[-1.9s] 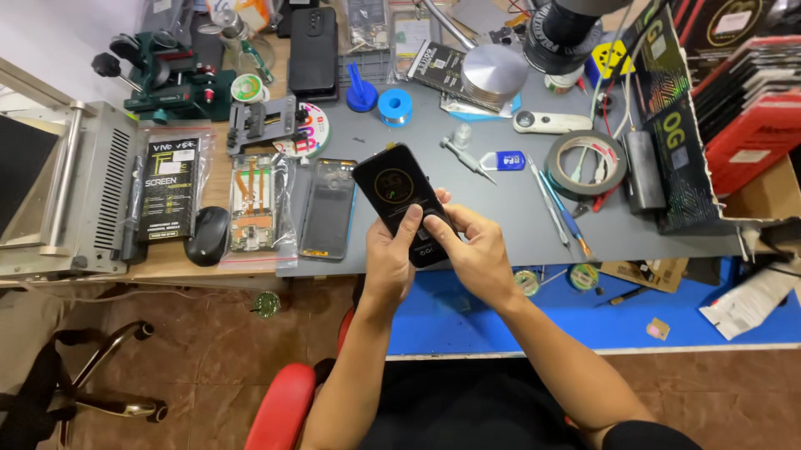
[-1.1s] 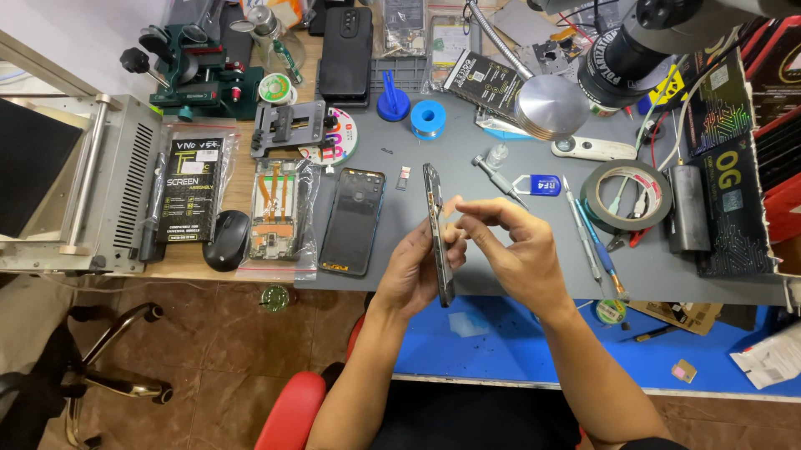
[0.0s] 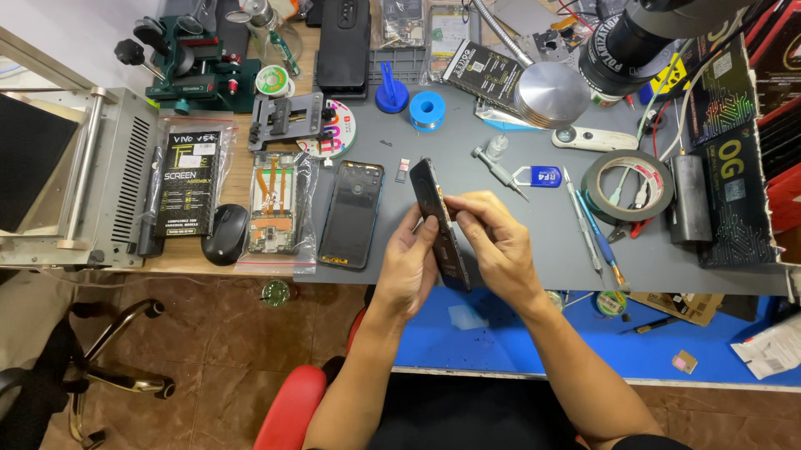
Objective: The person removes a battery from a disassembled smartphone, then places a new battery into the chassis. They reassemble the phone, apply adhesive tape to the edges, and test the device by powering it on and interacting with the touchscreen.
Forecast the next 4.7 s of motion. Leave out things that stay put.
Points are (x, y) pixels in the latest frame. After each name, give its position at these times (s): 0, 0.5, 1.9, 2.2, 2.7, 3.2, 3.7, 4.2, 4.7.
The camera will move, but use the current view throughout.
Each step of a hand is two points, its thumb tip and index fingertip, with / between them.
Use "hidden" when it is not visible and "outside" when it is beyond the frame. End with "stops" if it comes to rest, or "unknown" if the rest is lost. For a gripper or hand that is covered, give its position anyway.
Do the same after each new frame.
black smartphone body with exposed battery: (441, 225) (437, 220) (436, 245) (435, 246) (428, 236) (402, 211) (410, 220) (417, 220) (426, 224)
thin black adhesive strip: hidden hidden hidden hidden (421, 252) (410, 288) (433, 283) hidden hidden
left hand: (435, 215)/(439, 195) (427, 221)/(422, 195) (423, 230)/(452, 240) (425, 228)/(449, 238) (418, 217)/(457, 207) (385, 199)/(440, 178) (390, 208)/(448, 186) (397, 201)/(443, 189) (417, 205)/(447, 203)
right hand: (460, 212)/(446, 196) (464, 234)/(453, 201) (441, 233)/(441, 226) (436, 243)/(441, 238) (434, 252)/(438, 252) (429, 325)/(435, 327) (443, 286)/(455, 256) (418, 268)/(417, 261) (421, 259)/(422, 257)

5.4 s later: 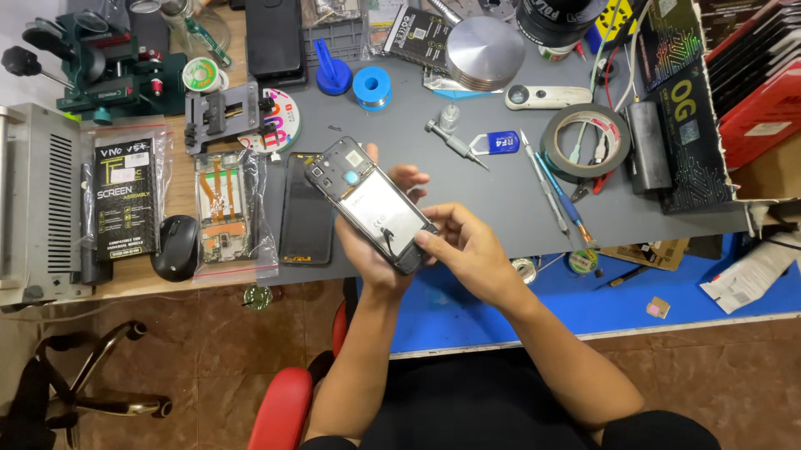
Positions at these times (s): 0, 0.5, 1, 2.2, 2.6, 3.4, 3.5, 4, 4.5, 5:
black smartphone body with exposed battery: (372, 205) (422, 215) (428, 212) (417, 213) stops
metal tweezers: (543, 186) (543, 186) (543, 186) (543, 222) (489, 267) (482, 269) (480, 268) (538, 242) (505, 240) (477, 246)
thin black adhesive strip: (387, 238) (439, 235) (438, 233) hidden hidden hidden hidden hidden hidden hidden
left hand: (356, 198)/(372, 146) (376, 206)/(359, 171) (430, 209)/(429, 186) (451, 229)/(448, 228) (453, 231)/(448, 231) (453, 228)/(449, 230) (455, 229)/(449, 231) (448, 235)/(449, 234) (456, 226)/(453, 227) (456, 227)/(454, 226)
right hand: (420, 236)/(422, 214) (463, 211)/(459, 189) (522, 183)/(519, 171) (548, 252)/(555, 238) (499, 295)/(496, 271) (492, 300)/(493, 282) (487, 298)/(488, 280) (533, 272)/(534, 227) (512, 246)/(504, 233) (487, 248)/(490, 242)

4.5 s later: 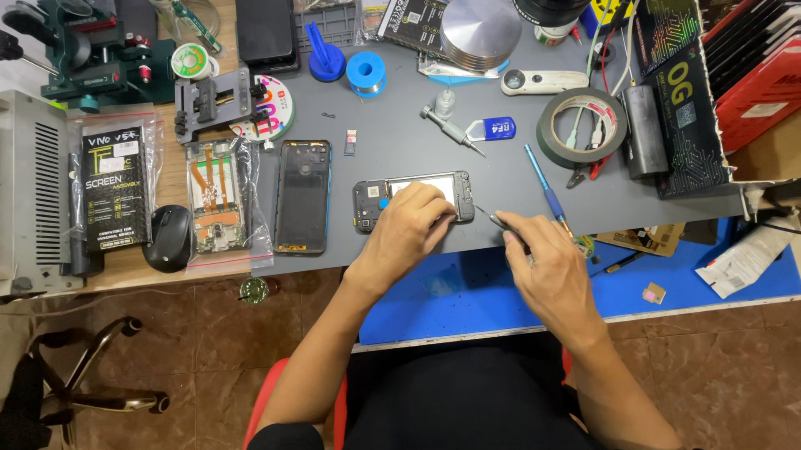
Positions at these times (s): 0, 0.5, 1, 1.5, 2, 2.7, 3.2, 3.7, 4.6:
metal tweezers: (499, 222) (471, 231) (471, 227) (470, 224) (477, 222) (525, 188) (508, 157) (503, 189) (503, 189)
thin black adhesive strip: hidden hidden hidden hidden hidden (457, 235) (455, 251) (452, 257) (461, 311)
left hand: (450, 214)/(448, 215) (451, 215)/(449, 214) (452, 214)/(449, 215) (452, 213)/(448, 216) (446, 211)/(441, 217) (459, 233)/(454, 205) (464, 253)/(456, 221) (465, 265)/(452, 247) (288, 189)/(284, 185)
right hand: (506, 233)/(498, 220) (482, 235)/(485, 229) (480, 231)/(483, 227) (478, 229)/(482, 225) (484, 226)/(486, 223) (527, 191)/(525, 175) (508, 169)/(513, 154) (472, 263)/(468, 268) (430, 211)/(430, 175)

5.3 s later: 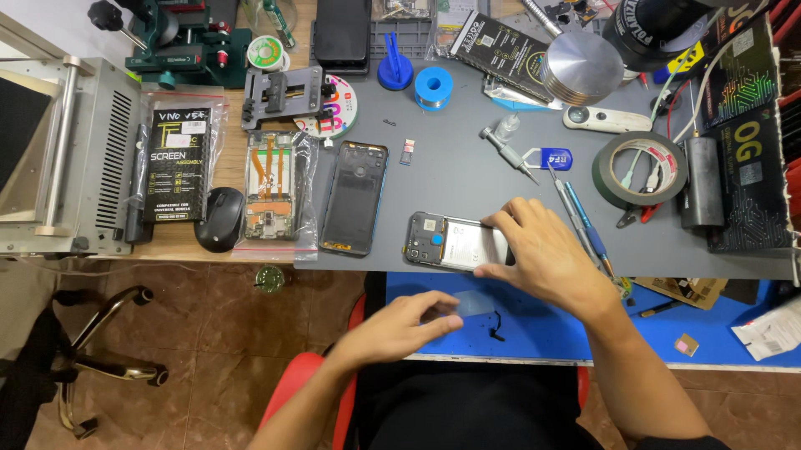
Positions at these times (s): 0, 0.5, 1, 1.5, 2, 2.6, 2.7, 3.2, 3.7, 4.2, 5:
black smartphone body with exposed battery: (463, 245) (464, 292) (244, 247) (275, 252) (357, 235) (412, 208) (408, 209) (360, 222) (398, 209) (414, 186) (428, 190)
blue-edged phone back cover: (353, 199) (353, 199) (350, 199) (394, 222) (415, 223) (422, 273) (422, 273) (411, 222) (441, 219) (446, 189) (454, 194)
left hand: (455, 319)/(458, 305) (462, 302)/(475, 295) (236, 252)/(240, 230) (275, 246)/(285, 225) (357, 243)/(365, 202) (408, 216)/(394, 183) (410, 218)/(396, 188) (353, 228)/(342, 199) (388, 212)/(371, 174) (409, 184)/(391, 136) (424, 191)/(397, 141)
right hand: (480, 275)/(490, 227) (481, 293)/(483, 256) (361, 253)/(358, 238) (424, 256)/(439, 252) (438, 264)/(439, 245) (444, 245)/(437, 221) (437, 248)/(431, 228) (442, 225)/(453, 228) (469, 225)/(468, 228) (449, 225)/(446, 205) (440, 231)/(445, 190)

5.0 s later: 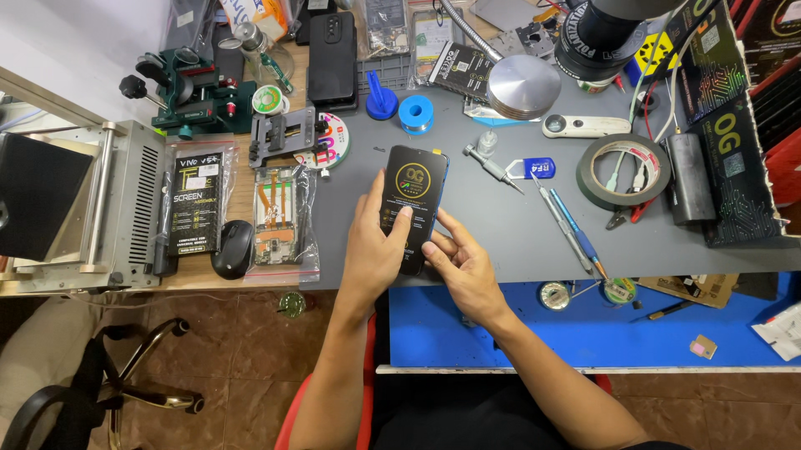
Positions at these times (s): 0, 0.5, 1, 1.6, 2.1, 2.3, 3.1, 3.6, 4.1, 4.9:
black smartphone body with exposed battery: (409, 209) (414, 212) (402, 229) (407, 241) (424, 239) (424, 236) (426, 251) stops
blue-edged phone back cover: (437, 210) hidden hidden hidden (400, 244) (409, 240) (416, 251) (414, 258) stops
left hand: (406, 210)/(380, 167) (413, 215)/(384, 175) (394, 198)/(383, 176) (393, 187)/(396, 180) (424, 236)/(444, 207) (427, 235)/(437, 203) (435, 255)/(446, 230) (432, 262)/(446, 244) (436, 263)/(449, 242) (440, 261)/(445, 237)
right hand: (427, 245)/(431, 207) (427, 242)/(433, 207) (428, 251)/(427, 217) (427, 238)/(416, 231) (442, 216)/(443, 208) (442, 224)/(456, 231) (481, 185)/(470, 196) (505, 209)/(487, 247) (503, 204)/(490, 244) (439, 218)/(446, 189)

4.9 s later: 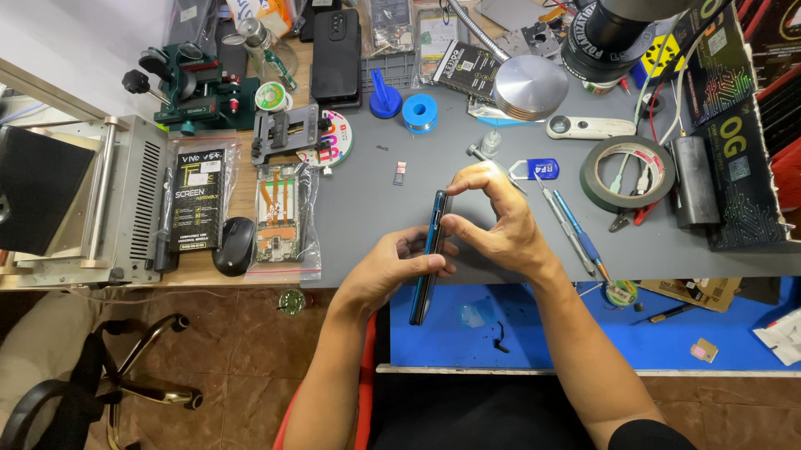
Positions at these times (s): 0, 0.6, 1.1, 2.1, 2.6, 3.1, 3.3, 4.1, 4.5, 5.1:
black smartphone body with exposed battery: (429, 256) (430, 256) (420, 232) (425, 241) (373, 194) (394, 195) (390, 196) (412, 204) (414, 204) (428, 206)
blue-edged phone back cover: (423, 256) (424, 256) (412, 232) (418, 242) (366, 204) (386, 206) (384, 207) (400, 221) (404, 215) (421, 215)
left hand: (444, 261)/(449, 236) (442, 261)/(447, 236) (436, 237)/(425, 203) (441, 248)/(430, 213) (374, 186)/(377, 182) (399, 189)/(392, 189) (390, 193)/(387, 188) (388, 196)/(411, 187) (405, 192)/(420, 184) (429, 201)/(438, 199)
right hand: (444, 217)/(451, 189) (444, 219)/(451, 193) (445, 201)/(439, 180) (421, 204)/(422, 184) (437, 244)/(451, 228) (441, 235)/(450, 230) (444, 237)/(449, 234) (475, 246)/(478, 242) (514, 249)/(516, 249) (501, 324)/(510, 328)

